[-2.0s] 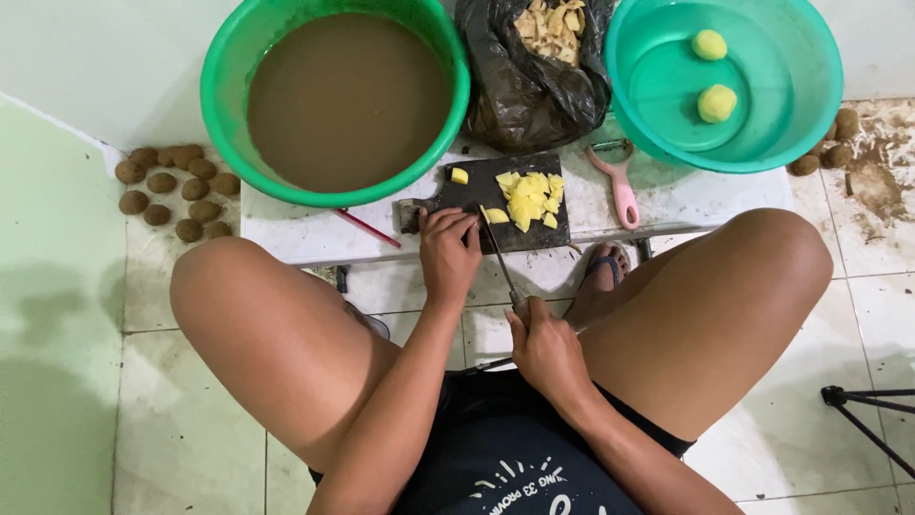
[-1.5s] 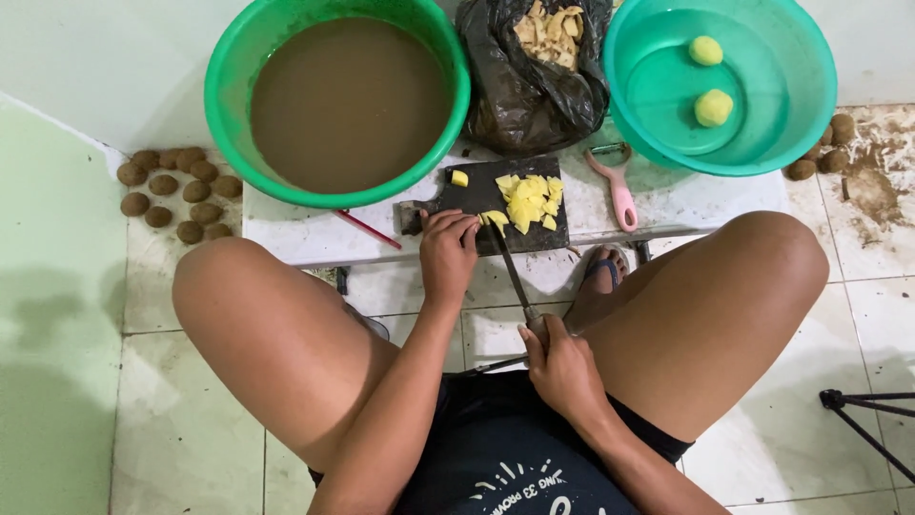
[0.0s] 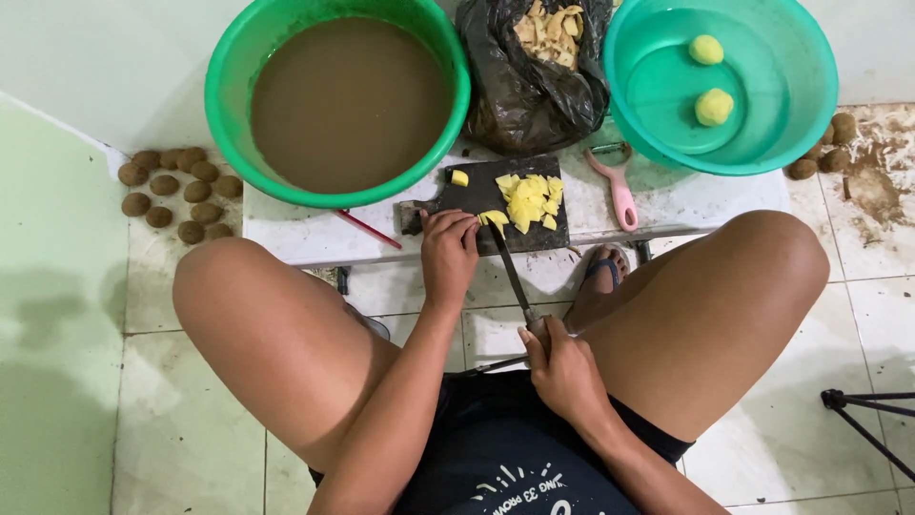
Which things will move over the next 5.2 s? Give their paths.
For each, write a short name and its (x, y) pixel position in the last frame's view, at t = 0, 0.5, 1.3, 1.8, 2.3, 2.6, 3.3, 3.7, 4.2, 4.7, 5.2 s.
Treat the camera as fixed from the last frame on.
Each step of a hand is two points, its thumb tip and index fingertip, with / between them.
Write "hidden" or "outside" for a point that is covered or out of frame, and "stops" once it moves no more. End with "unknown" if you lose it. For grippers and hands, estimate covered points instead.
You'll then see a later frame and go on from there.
kitchen knife: (519, 290) (512, 289) (517, 293) (504, 293) (527, 279) (529, 275) (580, 266) (589, 261) (541, 278) (530, 277) (526, 276)
peeled potato chunk: (459, 179) (459, 179) (459, 179) (459, 179) (459, 179) (459, 179) (459, 179) (459, 179) (465, 194) (472, 206) (475, 218)
left hand: (478, 225)/(478, 221) (472, 228)/(475, 220) (478, 223)/(477, 220) (457, 217)/(466, 213) (460, 217)/(467, 217) (479, 222)/(482, 210) (536, 221)/(538, 205) (475, 202)/(462, 171) (471, 202)/(464, 189) (465, 211)/(482, 195) (476, 229)/(475, 209)
right hand: (521, 335)/(535, 334) (515, 331)/(530, 326) (522, 336)/(534, 334) (508, 336)/(520, 329) (529, 315)/(537, 319) (536, 315)/(549, 306) (597, 324)/(605, 283) (608, 322)/(619, 288) (553, 325)/(566, 297) (539, 323)/(548, 298) (538, 319)/(545, 295)

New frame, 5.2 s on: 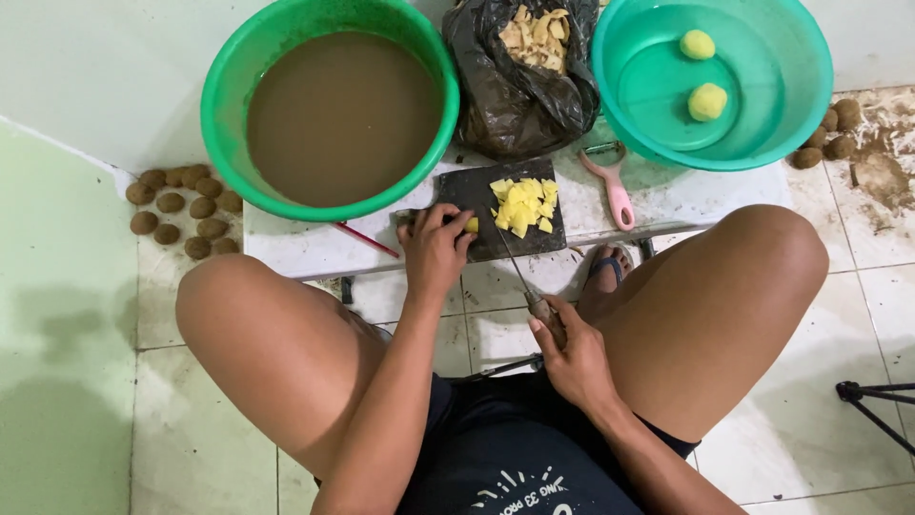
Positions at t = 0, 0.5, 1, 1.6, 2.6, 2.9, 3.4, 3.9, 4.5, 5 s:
kitchen knife: (522, 280) (525, 281) (518, 283) (509, 283) (505, 280) (502, 276) (510, 288) (513, 287) (506, 284) (502, 278)
left hand: (472, 235)/(469, 216) (470, 216)/(475, 209) stops
right hand: (535, 322)/(542, 299) (537, 321)/(544, 297) (528, 323)/(536, 306) (513, 319)/(527, 308) (507, 323)/(521, 310) (504, 314)/(520, 301) (509, 328)/(526, 315) (521, 336)/(534, 316) (509, 326)/(525, 312) (504, 317)/(523, 300)

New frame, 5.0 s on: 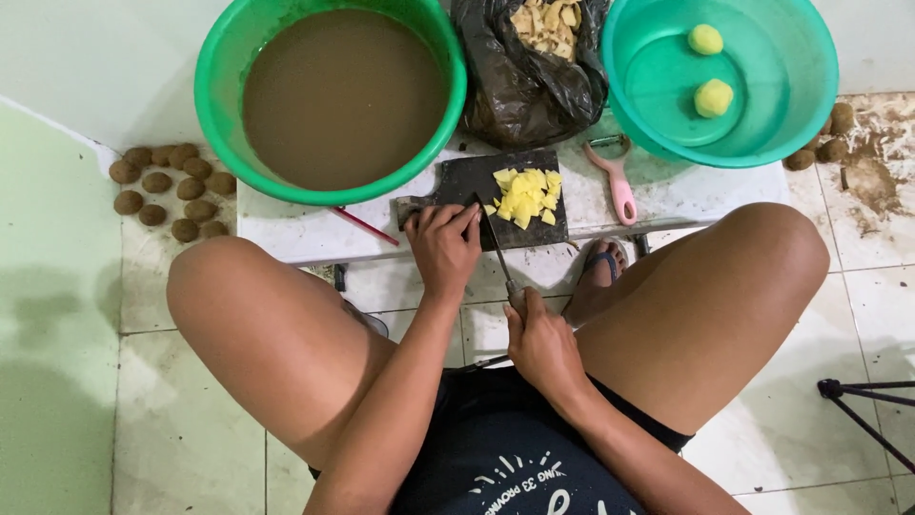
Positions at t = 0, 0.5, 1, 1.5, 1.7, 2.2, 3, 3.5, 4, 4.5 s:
kitchen knife: (505, 270) (517, 285) (513, 283) (509, 276) (508, 273) (517, 289) (516, 285) (515, 285) (512, 279) (508, 276)
right hand: (507, 310)/(524, 294) (527, 337)/(537, 328) (521, 332)/(532, 316) (513, 318)/(526, 300) (511, 312)/(525, 296) (521, 333)/(535, 321) (519, 327)/(534, 311) (516, 327)/(532, 311) (516, 322)/(530, 308) (510, 313)/(526, 296)

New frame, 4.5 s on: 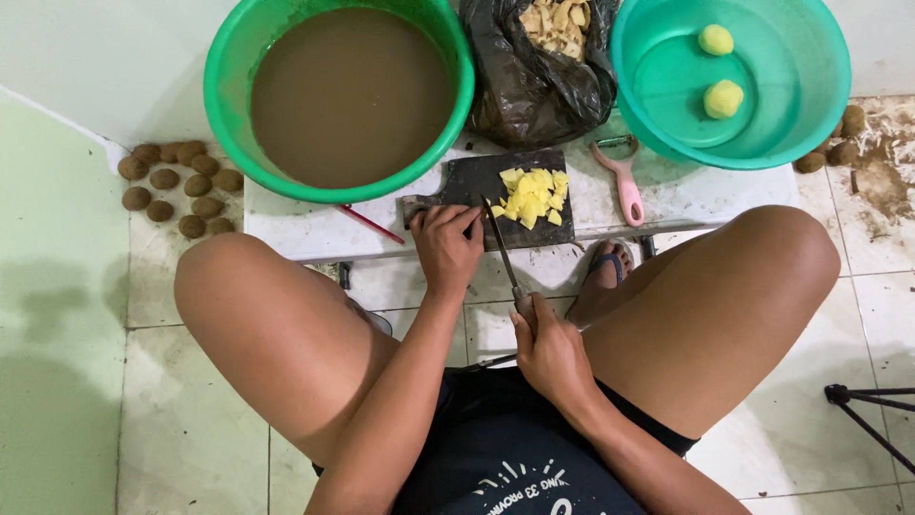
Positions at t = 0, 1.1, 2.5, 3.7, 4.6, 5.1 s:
kitchen knife: (512, 275) (522, 284) (529, 283) (510, 271) (518, 282) (516, 282)
right hand: (514, 312)/(530, 295) (523, 327)/(537, 311) (531, 326)/(546, 311) (515, 316)/(530, 297) (520, 324)/(535, 307) (518, 325)/(534, 306)

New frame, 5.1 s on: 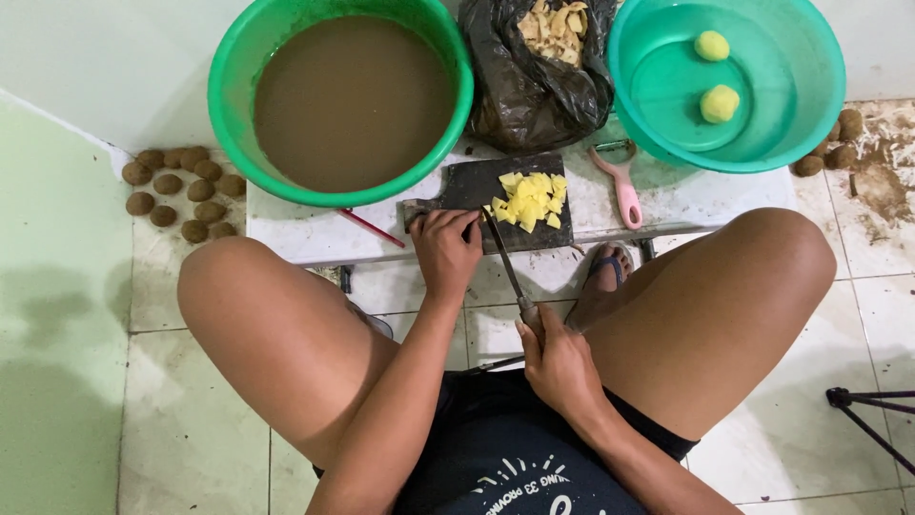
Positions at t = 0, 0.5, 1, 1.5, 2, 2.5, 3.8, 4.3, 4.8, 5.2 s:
right hand: (518, 327)/(534, 308) (514, 312)/(527, 293) (523, 324)/(536, 307) (522, 326)/(533, 312) (521, 326)/(535, 307) (514, 322)/(531, 302) (524, 333)/(533, 326) (515, 323)/(527, 310) (529, 336)/(538, 323) (534, 340)/(543, 321)

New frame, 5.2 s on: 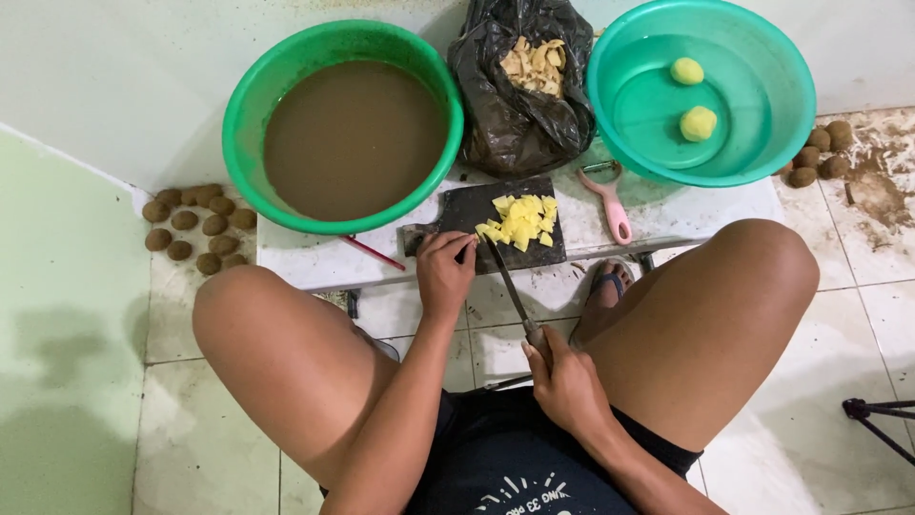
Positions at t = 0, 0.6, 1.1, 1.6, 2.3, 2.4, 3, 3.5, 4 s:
kitchen knife: (520, 309) (508, 302) (507, 294) (522, 306) (516, 308) (514, 306) (509, 302) (516, 309) (515, 308)
right hand: (530, 351)/(540, 333) (519, 347)/(529, 327) (510, 336)/(528, 318) (531, 350)/(539, 342) (525, 350)/(535, 330) (526, 351)/(533, 332) (518, 345)/(532, 327) (525, 351)/(535, 339) (526, 347)/(533, 333)

